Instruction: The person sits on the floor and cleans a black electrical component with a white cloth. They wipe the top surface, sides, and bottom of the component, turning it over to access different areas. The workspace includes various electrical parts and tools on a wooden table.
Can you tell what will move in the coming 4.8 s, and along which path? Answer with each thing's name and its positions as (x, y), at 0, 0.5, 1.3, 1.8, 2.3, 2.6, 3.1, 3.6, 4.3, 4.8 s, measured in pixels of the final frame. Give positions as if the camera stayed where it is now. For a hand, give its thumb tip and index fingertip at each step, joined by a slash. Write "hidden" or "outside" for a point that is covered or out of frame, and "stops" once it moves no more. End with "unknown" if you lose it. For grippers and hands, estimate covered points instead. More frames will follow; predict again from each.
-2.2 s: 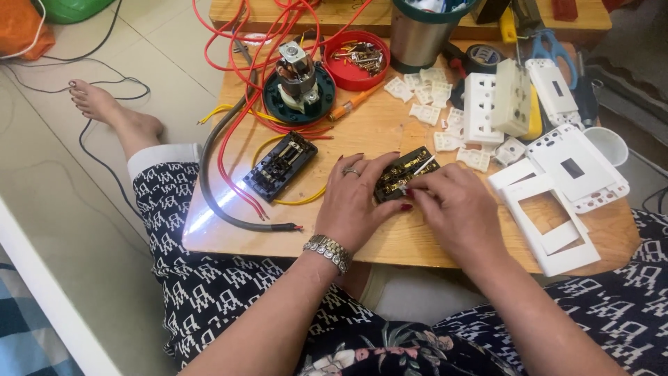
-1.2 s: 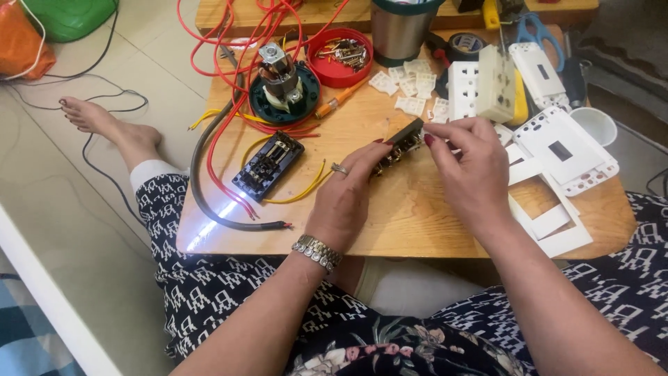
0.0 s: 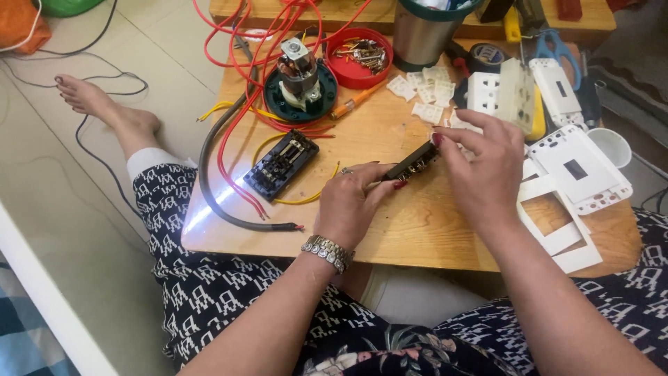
black electrical socket block: (411, 163) (408, 162) (395, 156) (422, 154) (422, 151) (411, 158) (377, 176) (390, 170) (403, 164) (402, 165)
small white cloth wad: hidden hidden (418, 125) (420, 128) (422, 131) (423, 133) hidden hidden (444, 144) (440, 143)
left hand: (397, 183)/(397, 168) (394, 178)/(397, 164) (402, 166)/(402, 140) (420, 173)/(421, 153) (413, 170)/(418, 151) (407, 177)/(407, 150) (387, 191)/(376, 178) (382, 191)/(372, 186) (387, 189)/(373, 187) (365, 178)/(389, 138)
right hand: (442, 137)/(438, 132) (432, 132)/(427, 134) (424, 127)/(415, 113) (451, 129)/(440, 124) (450, 133)/(440, 127) (431, 128)/(422, 123) (380, 158)/(380, 153) (398, 150)/(398, 152) (450, 138)/(446, 136) (443, 156)/(443, 138)

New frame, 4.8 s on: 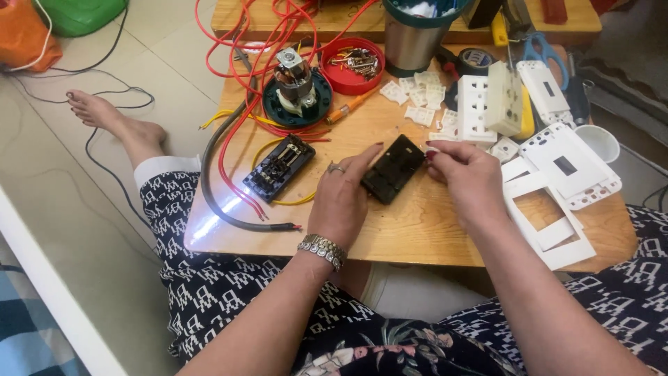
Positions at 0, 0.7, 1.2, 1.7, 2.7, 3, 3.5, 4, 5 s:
black electrical socket block: (392, 169) (410, 179) (412, 181) (415, 190) (412, 195) (410, 191) (410, 192) (405, 184) (405, 184)
small white cloth wad: (428, 147) (421, 146) (426, 143) (411, 154) (406, 154) (419, 160) (403, 151) (435, 153) hidden
left hand: (358, 182)/(379, 143) (390, 170)/(386, 148) (396, 165)/(399, 140) (402, 173)/(401, 154) (397, 172)/(399, 155) (394, 171)/(396, 154) (396, 171)/(398, 150) (388, 167)/(390, 138) (388, 166)/(390, 145)
right hand: (431, 159)/(431, 143) (429, 149)/(428, 130) (429, 154)/(430, 139) (426, 161)/(419, 150) (413, 159)/(412, 155) (428, 160)/(427, 157) (415, 157)/(411, 152) (444, 155)/(440, 148) (427, 169)/(424, 165)

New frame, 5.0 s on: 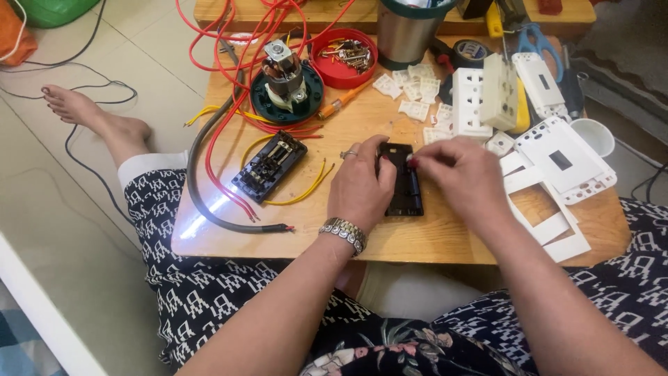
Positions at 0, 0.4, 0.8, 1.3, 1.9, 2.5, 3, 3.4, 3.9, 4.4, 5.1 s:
small white cloth wad: hidden hidden (384, 145) (394, 149) (399, 158) (401, 161) (414, 160) (439, 151) (426, 161) (414, 171) (417, 160)
left hand: (384, 161)/(385, 140) (384, 162)/(385, 138) (390, 165)/(380, 125) (391, 167)/(383, 131) (389, 166)/(387, 142) (391, 169)/(388, 144) (391, 168)/(394, 143) (388, 168)/(391, 148) (387, 164)/(386, 145) (390, 165)/(389, 154) (390, 163)/(389, 151)
right hand: (423, 164)/(420, 160) (416, 156)/(414, 151) (394, 145)/(391, 139) (402, 150)/(400, 142) (411, 159)/(408, 156) (414, 158)/(415, 159) (426, 154)/(426, 155) (456, 147)/(449, 147) (425, 171)/(425, 165) (427, 175)/(422, 172) (428, 158)/(426, 161)

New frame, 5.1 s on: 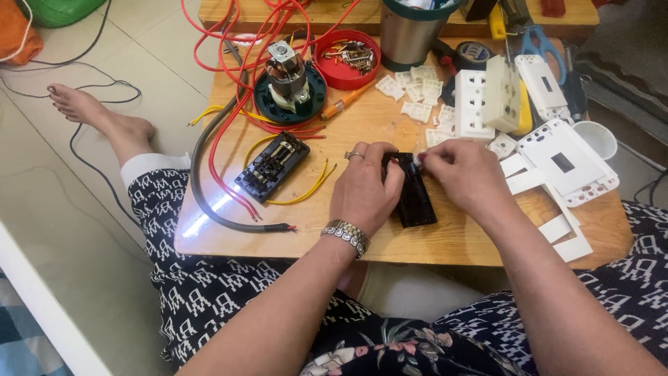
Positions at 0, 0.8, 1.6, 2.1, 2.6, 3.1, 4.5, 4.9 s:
black electrical socket block: (411, 189) (397, 174) (397, 179) (395, 176) (392, 178) (392, 178) (389, 174) (384, 174)
small white cloth wad: (417, 161) (412, 161) (405, 168) (421, 187) (393, 155) (388, 152) (393, 174) (387, 184)
left hand: (391, 164)/(390, 152) (377, 152)/(377, 127) (377, 153)/(383, 138) (372, 150)/(378, 135) (371, 149)/(379, 137) (369, 147)/(378, 136) (365, 145)/(374, 128) (363, 145)/(374, 128)
right hand: (429, 159)/(427, 162) (426, 166)/(416, 161) (414, 174)/(416, 175) (430, 192)/(427, 191) (403, 158)/(402, 152) (399, 159)/(401, 146) (403, 176)/(404, 160) (400, 192)/(395, 185)

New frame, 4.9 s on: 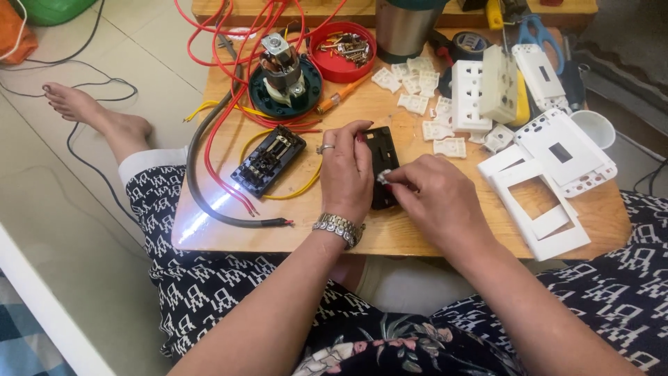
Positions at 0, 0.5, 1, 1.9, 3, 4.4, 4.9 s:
black electrical socket block: (380, 167) (382, 168) (378, 169) (380, 179) (391, 189) (389, 152) (388, 155)
small white cloth wad: (383, 178) (389, 165) (373, 169) hidden hidden (408, 162) (395, 176)
left hand: (358, 139)/(369, 122) (357, 139)/(368, 124) (353, 134)/(367, 123) (354, 130)/(370, 134) (379, 151)/(379, 134) (371, 146)/(370, 123) (368, 145)/(373, 122)
right hand: (396, 185)/(391, 179) (399, 173)/(400, 168) (384, 172)/(380, 166) (378, 165)/(371, 153) (388, 178)/(386, 174) (421, 168)/(422, 162) (404, 178)/(404, 175)

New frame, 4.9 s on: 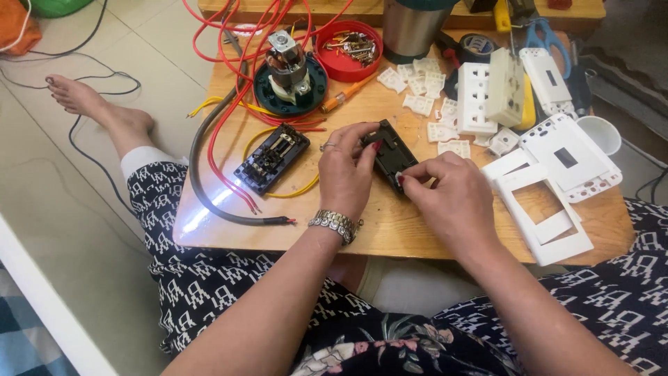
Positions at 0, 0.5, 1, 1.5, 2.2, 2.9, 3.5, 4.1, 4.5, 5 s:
small white cloth wad: (399, 178) (394, 183) (393, 185) (405, 179) (400, 144) (403, 144) (436, 172) (425, 165) (426, 167) (420, 179)
left hand: (373, 146)/(378, 123) (372, 147)/(377, 122) (371, 145)/(380, 119) (385, 151)/(363, 129) (394, 164)/(372, 133) (385, 163)/(367, 131) (378, 160)/(354, 130) (404, 173)/(364, 110) (413, 193)/(379, 128) (410, 185)/(372, 127)
right hand: (408, 180)/(408, 177) (407, 185)/(407, 181) (404, 187)/(405, 183) (416, 180)/(412, 176) (411, 147)/(407, 135) (409, 152)/(410, 142) (442, 178)/(443, 170) (437, 172)/(435, 168) (441, 174)/(433, 168) (433, 189)/(427, 182)

